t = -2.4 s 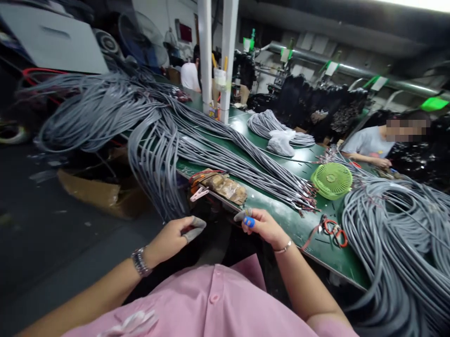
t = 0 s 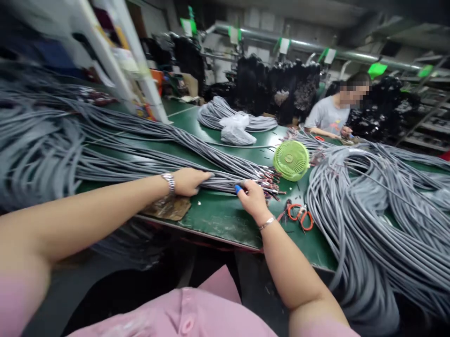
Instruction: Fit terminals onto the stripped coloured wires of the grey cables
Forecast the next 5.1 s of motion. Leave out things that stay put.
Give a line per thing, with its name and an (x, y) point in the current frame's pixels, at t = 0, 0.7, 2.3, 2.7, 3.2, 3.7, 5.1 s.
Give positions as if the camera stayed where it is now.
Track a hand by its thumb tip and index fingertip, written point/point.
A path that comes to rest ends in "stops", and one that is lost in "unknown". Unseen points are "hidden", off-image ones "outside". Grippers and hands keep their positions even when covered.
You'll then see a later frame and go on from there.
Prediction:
bunch of grey cables with stripped coloured wires: (218, 182) (131, 85) outside outside outside outside outside
right hand: (238, 188)/(236, 189) (236, 187)/(235, 185) (165, 219)/(171, 210) outside/(8, 309) (31, 278)/(22, 271) outside outside

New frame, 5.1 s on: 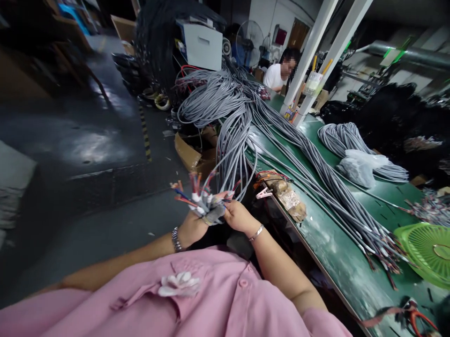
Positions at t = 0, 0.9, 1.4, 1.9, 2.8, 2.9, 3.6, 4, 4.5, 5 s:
bunch of grey cables with stripped coloured wires: (218, 195) (250, 196) (232, 189) (233, 190) (222, 188) (229, 192) (239, 198) (241, 201) (235, 193) (234, 192)
left hand: (224, 209)/(229, 200) (238, 213)/(233, 180) (238, 220)/(251, 215) (240, 214)/(241, 219) (232, 203)/(234, 209) (237, 208)/(239, 210) (248, 214)/(242, 221) (250, 218)/(245, 218) (245, 206)/(242, 210) (244, 205)/(241, 210)
right hand: (218, 210)/(216, 216) (232, 213)/(233, 209) (218, 225)/(216, 215) unknown

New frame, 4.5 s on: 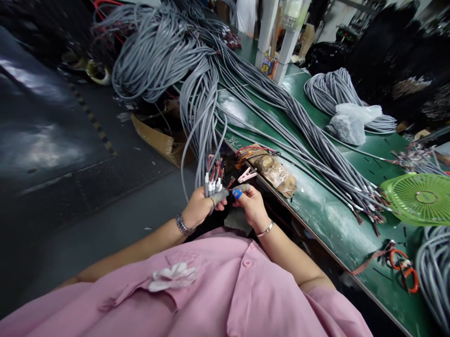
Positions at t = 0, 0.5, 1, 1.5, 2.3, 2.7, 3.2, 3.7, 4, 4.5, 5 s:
bunch of grey cables with stripped coloured wires: (212, 182) (210, 181) (210, 183) (209, 181) (216, 178) (219, 178) (219, 178) (219, 178) (218, 181) (213, 178) (220, 176)
right hand: (233, 192)/(237, 192) (230, 194)/(233, 191) (231, 193)/(232, 192) (231, 193)/(232, 193) (254, 170)/(244, 174) (254, 169)/(246, 174) (254, 169)/(245, 173) (254, 169)/(245, 172) (258, 168)/(245, 176) (254, 171)/(245, 173) (258, 167)/(243, 172)

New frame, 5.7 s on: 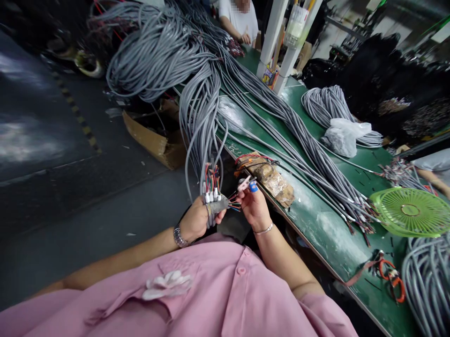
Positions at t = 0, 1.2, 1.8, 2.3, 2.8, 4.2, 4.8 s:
left hand: (226, 201)/(224, 209) (234, 199)/(230, 207) (232, 196)/(230, 203) (234, 197)/(231, 203) (235, 197)/(231, 204) (232, 195)/(230, 201) (229, 197)/(228, 203)

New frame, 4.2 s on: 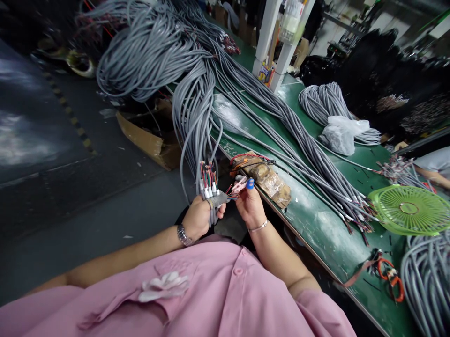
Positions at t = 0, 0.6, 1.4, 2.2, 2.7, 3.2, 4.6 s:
bunch of grey cables with stripped coloured wires: (208, 186) (204, 188) (208, 187) (207, 196) (209, 197) (209, 197) (200, 190)
left hand: (226, 196)/(224, 203) (223, 199)/(222, 205) (225, 196)/(225, 203) (225, 207)/(221, 214) (224, 208)/(222, 216) (225, 208)/(222, 215) (218, 200)/(217, 205)
right hand: (251, 178)/(240, 182) (247, 184)/(239, 187) (246, 183)/(240, 185) (233, 201)/(232, 201) (230, 201)/(228, 203) (226, 201)/(229, 202) (237, 194)/(233, 198)

